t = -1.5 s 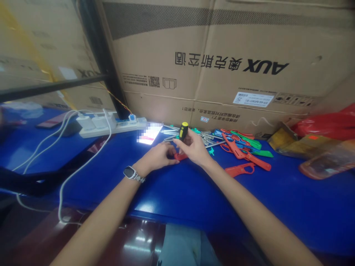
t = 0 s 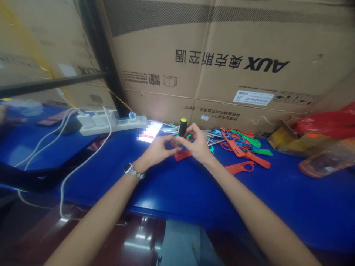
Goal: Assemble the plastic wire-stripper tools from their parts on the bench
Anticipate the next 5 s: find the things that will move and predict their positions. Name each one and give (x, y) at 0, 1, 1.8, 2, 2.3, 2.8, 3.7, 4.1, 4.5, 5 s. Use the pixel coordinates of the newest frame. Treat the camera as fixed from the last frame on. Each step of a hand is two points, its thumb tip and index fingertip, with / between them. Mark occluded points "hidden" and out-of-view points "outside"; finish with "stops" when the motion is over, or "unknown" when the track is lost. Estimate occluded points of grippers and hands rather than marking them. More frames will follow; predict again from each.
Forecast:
left hand: (182, 149)/(180, 147) (182, 146)/(180, 148) (182, 160)/(179, 155) (182, 159)/(180, 155) (182, 159)/(179, 156) (182, 159)/(176, 157) (181, 159)/(176, 156) (181, 159)/(178, 157) (182, 159)/(179, 155) (181, 160)/(175, 156)
right hand: (176, 138)/(186, 135) (173, 139)/(179, 135) (176, 133)/(175, 135) (174, 136)/(181, 138) (175, 136)/(179, 135) (172, 137)/(180, 137) (174, 137)/(181, 139) (176, 137)/(174, 139) (168, 139)/(183, 140) (175, 138)/(182, 141)

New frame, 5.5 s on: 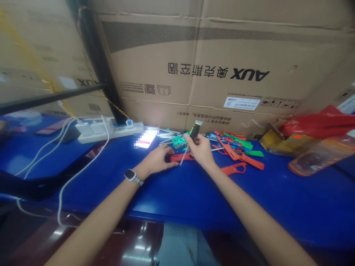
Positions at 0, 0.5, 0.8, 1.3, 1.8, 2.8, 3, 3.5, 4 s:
black and yellow screwdriver: (190, 141) (198, 169) (190, 169) (192, 166) stops
assembled red tool with metal tube: (182, 157) (185, 147) (181, 140) (190, 135) (201, 125) (183, 126) (183, 128) stops
left hand: (178, 164)/(174, 156) (182, 152)/(180, 151) (174, 149)/(174, 144) (191, 150)/(194, 143) (191, 132)/(189, 131) (173, 129)/(170, 132) (178, 133)/(177, 136) (190, 135)/(189, 134) (190, 138)/(189, 138)
right hand: (185, 134)/(190, 143) (190, 163)/(200, 172) (183, 166)/(192, 171) (186, 147)/(185, 149) (207, 132)/(205, 130) (192, 128)/(191, 128) (191, 130)/(190, 129) stops

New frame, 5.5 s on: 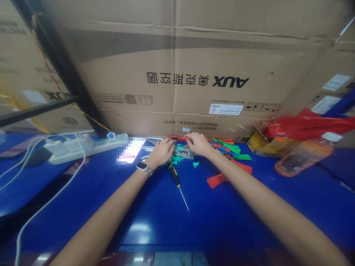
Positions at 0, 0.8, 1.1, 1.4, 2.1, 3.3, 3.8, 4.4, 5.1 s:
black and yellow screwdriver: (177, 184) (177, 184) (177, 184) (177, 184) (177, 184) (177, 184) (178, 183) (207, 171) hidden
red plastic handle shell: (223, 177) (214, 179) (215, 175) (210, 173) (208, 172) (189, 180) stops
red plastic handle shell: hidden (221, 157) (221, 157) (221, 157) (219, 155) (182, 160) (170, 156) (188, 173) (183, 173)
left hand: (174, 145)/(177, 142) (210, 179)/(209, 175) (205, 177)/(204, 176) (197, 172)/(196, 170) (212, 174)/(204, 165) (180, 164)/(178, 154) (165, 160)/(163, 153) (177, 179)/(175, 173) (177, 178)/(174, 171)
right hand: (188, 140)/(184, 138) (219, 183)/(209, 174) (223, 179)/(218, 175) (218, 179)/(221, 167) (221, 161)/(221, 156) (187, 157)/(188, 157) (172, 180)/(181, 180) (203, 161)/(208, 167) (197, 159)/(200, 155)

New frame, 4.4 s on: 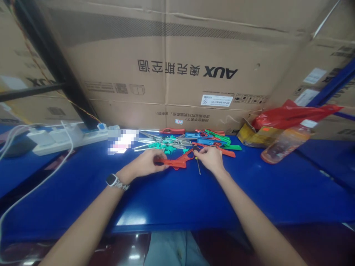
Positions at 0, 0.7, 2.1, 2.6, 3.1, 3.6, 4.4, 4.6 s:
red plastic handle shell: (179, 160) (174, 161) (162, 163) stops
metal tube with thin wires: hidden hidden (145, 133) (143, 132) (133, 131) (137, 136) (142, 141) (143, 140)
small wired metal mechanism: hidden hidden (174, 142) (177, 145) (178, 148) (176, 160) (175, 159) (177, 156)
left hand: (168, 166)/(167, 162) (169, 166)/(166, 160) (158, 130)/(158, 133) (154, 128)/(154, 131) (143, 127)/(142, 134) (145, 134)/(145, 139) (149, 138)/(147, 140) (148, 135)/(147, 138)
right hand: (195, 150)/(199, 156) (188, 149)/(191, 145) (169, 145)/(168, 139) (173, 147)/(171, 143) (175, 151)/(171, 144) (170, 162)/(167, 161) (172, 161)/(167, 159) (173, 157)/(168, 156)

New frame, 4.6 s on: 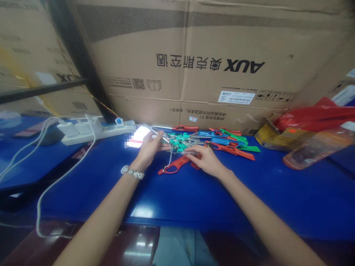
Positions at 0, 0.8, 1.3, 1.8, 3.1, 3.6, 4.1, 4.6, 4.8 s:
red plastic handle shell: (176, 165) (176, 165) (176, 165) (176, 165) (180, 164) (177, 165) (177, 165) (179, 159) (177, 157)
metal tube with thin wires: (158, 135) (159, 137) (162, 143) (159, 150) (154, 149) (155, 147) (142, 160) (138, 155) (139, 157)
left hand: (163, 131)/(162, 133) (167, 138)/(166, 139) (176, 143)/(174, 143) (184, 151)/(181, 149) (175, 170)/(174, 164) (166, 154)/(170, 153) (163, 158)/(164, 156) (170, 156)/(165, 151) (168, 155)/(167, 152)
right hand: (187, 155)/(183, 153) (187, 151)/(186, 146) (187, 151)/(185, 148) (187, 151)/(185, 147) (188, 154)/(189, 154) (187, 156)/(186, 154) (186, 157)/(184, 157) (186, 157)/(186, 154) (187, 157)/(184, 156)

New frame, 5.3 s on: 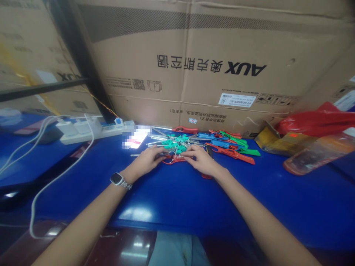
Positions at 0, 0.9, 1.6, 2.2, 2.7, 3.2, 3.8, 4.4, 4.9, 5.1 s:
metal tube with thin wires: (141, 154) (139, 158) (135, 160) (133, 161) (135, 160) hidden hidden hidden hidden hidden
left hand: (165, 156)/(169, 155) (165, 148)/(167, 148) (165, 155)/(165, 157) (168, 159)/(171, 155) (173, 155)/(172, 158) (159, 164)/(157, 164) (160, 152)/(159, 154) (162, 147)/(159, 153) (160, 148)/(159, 154) (159, 150)/(158, 156)
right hand: (184, 158)/(179, 156) (188, 154)/(184, 151) (180, 159)/(181, 160) (179, 159)/(177, 159) (180, 155)/(181, 152) (182, 153)/(182, 151) (184, 153)/(182, 147) (174, 165)/(178, 160) (175, 161)/(176, 161) (179, 158)/(179, 158)

